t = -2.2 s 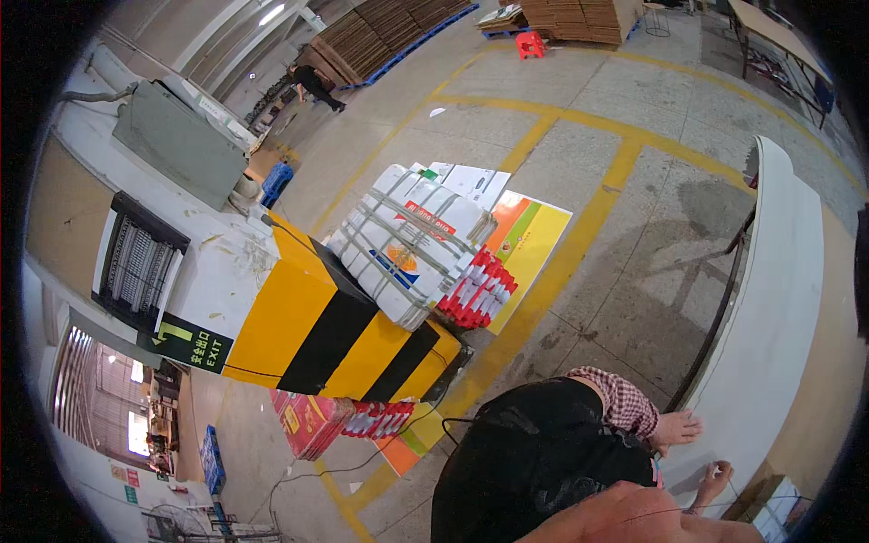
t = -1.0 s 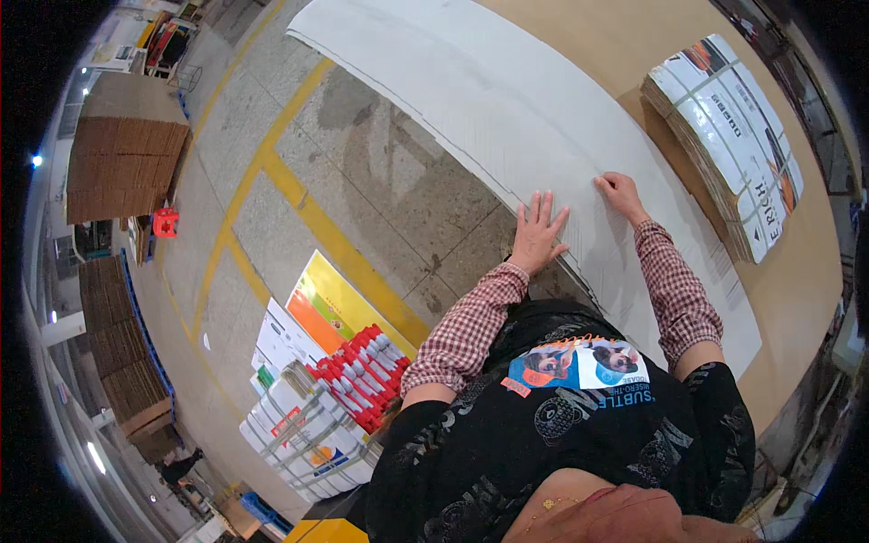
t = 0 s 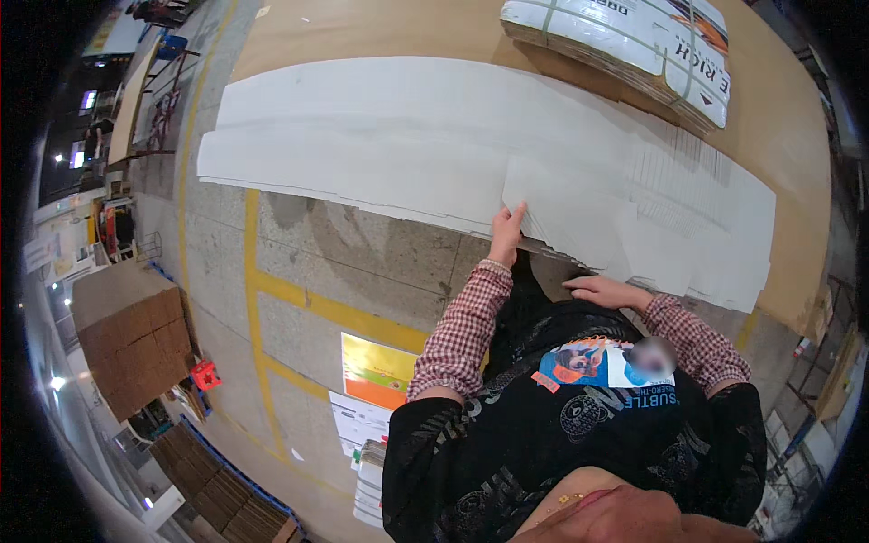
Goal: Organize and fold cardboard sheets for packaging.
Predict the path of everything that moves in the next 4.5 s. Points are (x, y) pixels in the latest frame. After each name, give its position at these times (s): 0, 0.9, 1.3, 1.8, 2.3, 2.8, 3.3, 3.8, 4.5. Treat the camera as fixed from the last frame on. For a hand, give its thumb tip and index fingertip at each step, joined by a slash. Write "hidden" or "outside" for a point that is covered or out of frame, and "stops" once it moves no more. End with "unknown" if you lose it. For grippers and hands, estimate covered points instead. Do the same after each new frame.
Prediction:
fanned stack of white cardboard sheets: (523, 170) (570, 171) (652, 207) (672, 218) (679, 216) (684, 215) (685, 216) (639, 196) (651, 218)
left hand: (523, 201)/(529, 209) (519, 200)/(518, 210) (486, 234)/(522, 214) (591, 242)/(585, 231) (593, 238)/(578, 225) (599, 242)/(584, 233) (591, 243)/(580, 236) (583, 234)/(568, 231) (582, 234)/(568, 229)
right hand: (575, 294)/(567, 284) (589, 290)/(580, 301) (735, 278)/(739, 272) (723, 295)/(729, 281) (727, 296)/(732, 285) (729, 297)/(734, 286) (732, 298)/(736, 288) (734, 211)/(732, 192) (733, 183)/(724, 160)

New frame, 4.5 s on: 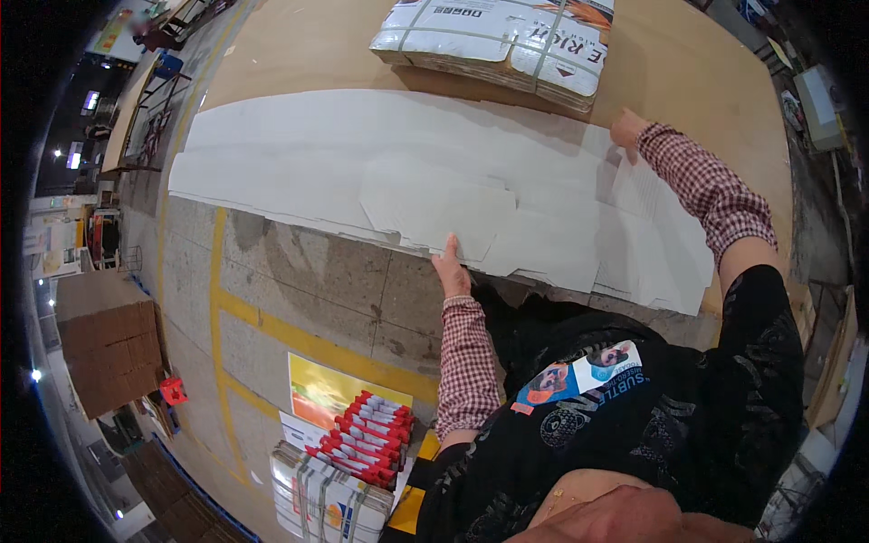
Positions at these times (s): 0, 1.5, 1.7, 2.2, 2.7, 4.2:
fanned stack of white cardboard sheets: (468, 190) (498, 188) (496, 186) (492, 188) (489, 187) (433, 176)
left hand: (451, 235)/(444, 234) (459, 237)/(447, 233) (442, 234)/(452, 230) (440, 235)/(445, 231) (439, 235)/(440, 233) (455, 233)/(470, 250)
right hand: (636, 164)/(625, 143) (654, 277)/(663, 254) (655, 277)/(665, 255) unknown

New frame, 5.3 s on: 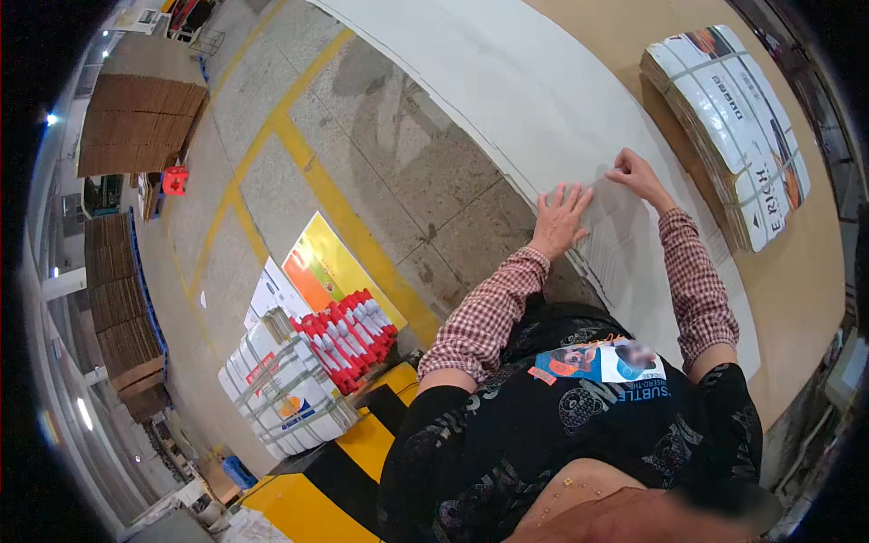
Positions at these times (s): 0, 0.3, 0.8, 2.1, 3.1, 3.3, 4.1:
left hand: (587, 230)/(589, 192) (592, 229)/(595, 191) (588, 225)/(589, 193) (587, 224)/(589, 194) (588, 231)/(587, 195) (594, 247)/(596, 209) (591, 247)/(600, 211)
right hand: (609, 175)/(619, 170) (623, 187)/(636, 201) (620, 188)/(636, 198) (635, 205)/(654, 218) (634, 205)/(643, 212) (646, 218)/(656, 219) (642, 219)/(652, 229)

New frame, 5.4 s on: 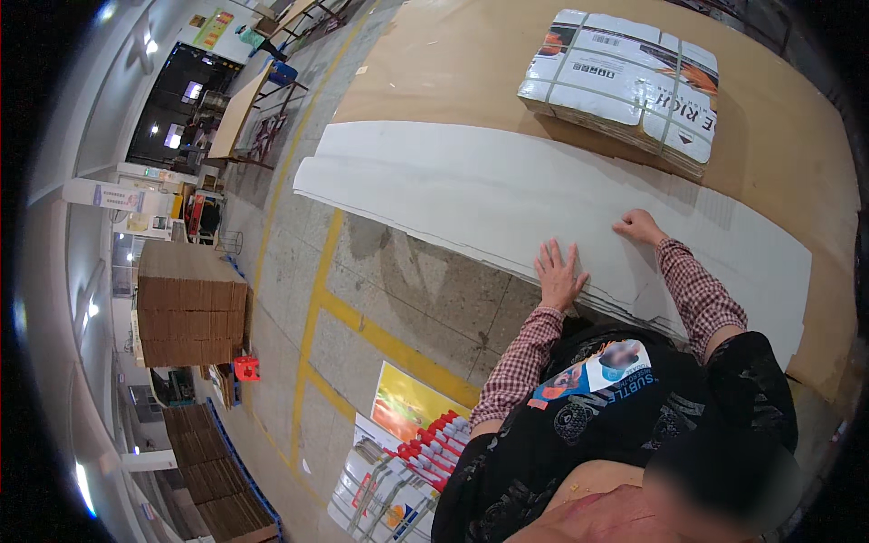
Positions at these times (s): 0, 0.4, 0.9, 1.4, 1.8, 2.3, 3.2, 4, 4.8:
right hand: (614, 228)/(632, 231) (617, 229)/(631, 227) (615, 233)/(631, 234) (625, 221)/(640, 219) (625, 235)/(643, 235) (632, 236)/(650, 237) (657, 285)/(662, 286) (718, 379)/(706, 350) (682, 362)/(668, 339)

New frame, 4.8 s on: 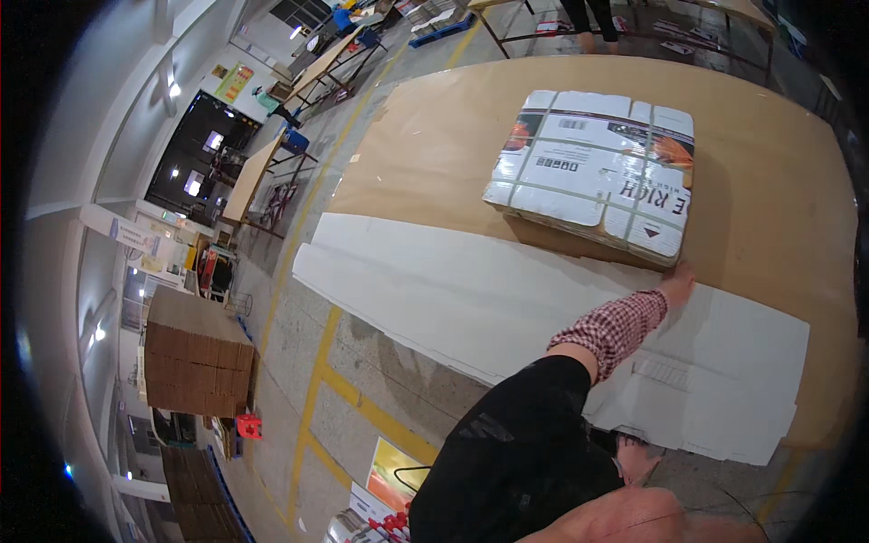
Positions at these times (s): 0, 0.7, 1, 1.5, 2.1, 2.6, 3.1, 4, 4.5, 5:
left hand: (691, 284)/(692, 277) (628, 314)/(635, 302) (583, 346)/(580, 340) (569, 341)/(571, 336) (522, 318)/(525, 315) (518, 320)/(527, 312) (569, 361)/(590, 348) (566, 358)/(586, 351) (565, 356)/(585, 348) (553, 329)/(567, 315)
right hand: (662, 449)/(649, 427) (663, 448)/(648, 426) (668, 444)/(653, 420) (635, 449)/(625, 422) (617, 428)/(609, 395) (599, 436)/(597, 413) (583, 405)/(582, 397) (586, 405)/(579, 396) (593, 400)/(586, 383) (588, 437)/(590, 430)

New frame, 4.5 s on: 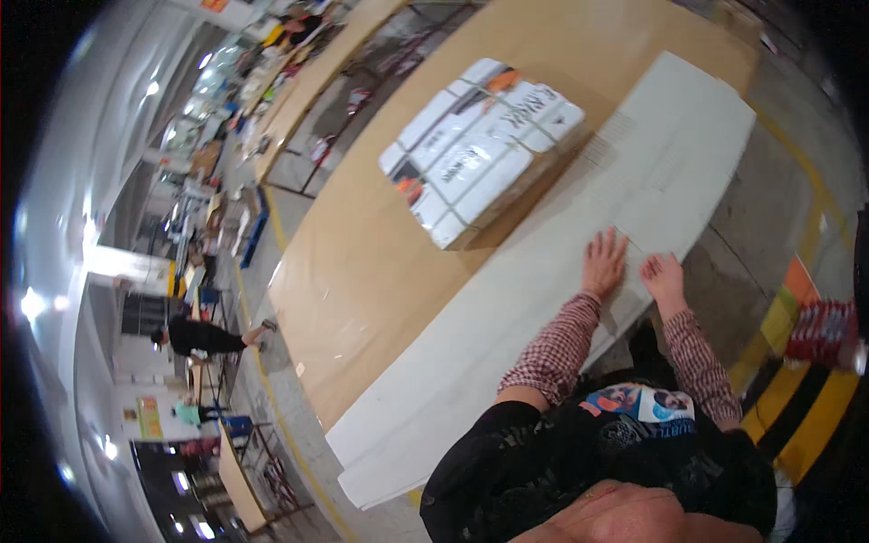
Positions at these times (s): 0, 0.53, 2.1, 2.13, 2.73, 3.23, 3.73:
fanned stack of white cardboard sheets: (563, 278) (563, 278) (563, 278) (563, 278) (563, 278) (524, 325) (521, 316)
left hand: (622, 260)/(623, 237) (594, 259)/(588, 239) (504, 352)/(505, 343) (503, 352)/(504, 342) (465, 393)/(458, 383) (505, 439)/(520, 410) (501, 434)/(506, 402)
right hand: (669, 251)/(651, 254) (699, 265)/(693, 264) (656, 318)/(631, 311) (654, 316)/(630, 311) (643, 324)/(619, 329) (644, 288)/(625, 287) (646, 287)/(627, 291)

